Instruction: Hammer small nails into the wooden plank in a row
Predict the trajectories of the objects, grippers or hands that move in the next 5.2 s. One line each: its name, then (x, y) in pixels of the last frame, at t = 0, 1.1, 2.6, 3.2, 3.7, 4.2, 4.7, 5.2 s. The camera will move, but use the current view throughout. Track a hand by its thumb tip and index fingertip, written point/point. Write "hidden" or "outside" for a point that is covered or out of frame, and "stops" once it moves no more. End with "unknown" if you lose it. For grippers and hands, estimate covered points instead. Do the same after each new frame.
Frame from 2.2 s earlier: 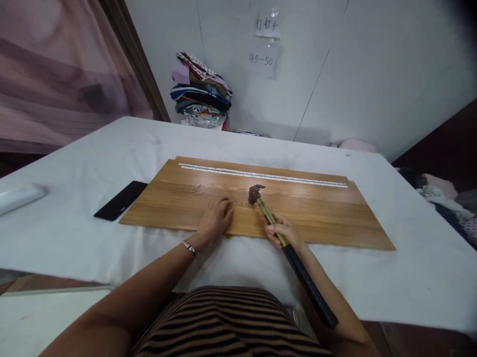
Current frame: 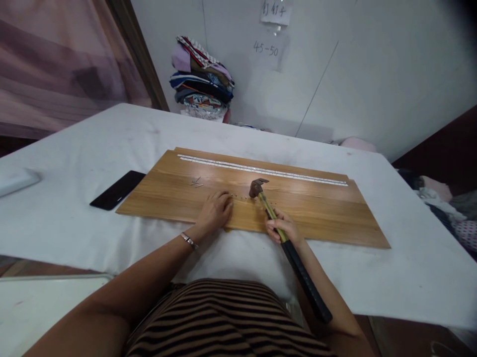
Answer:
left hand: (231, 204)/(233, 199) (230, 202)/(232, 199) (237, 195)/(240, 189) (190, 188)/(192, 183) (200, 186)/(202, 189) (212, 192)/(216, 194) (213, 191)/(216, 193) (220, 204)/(222, 205)

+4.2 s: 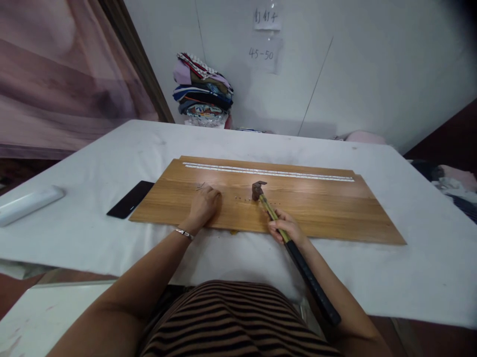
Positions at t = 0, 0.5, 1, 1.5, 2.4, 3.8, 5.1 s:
left hand: (217, 195)/(221, 197) (218, 195)/(222, 197) (225, 206)/(227, 208) (226, 206)/(222, 196) (226, 205)/(226, 199) stops

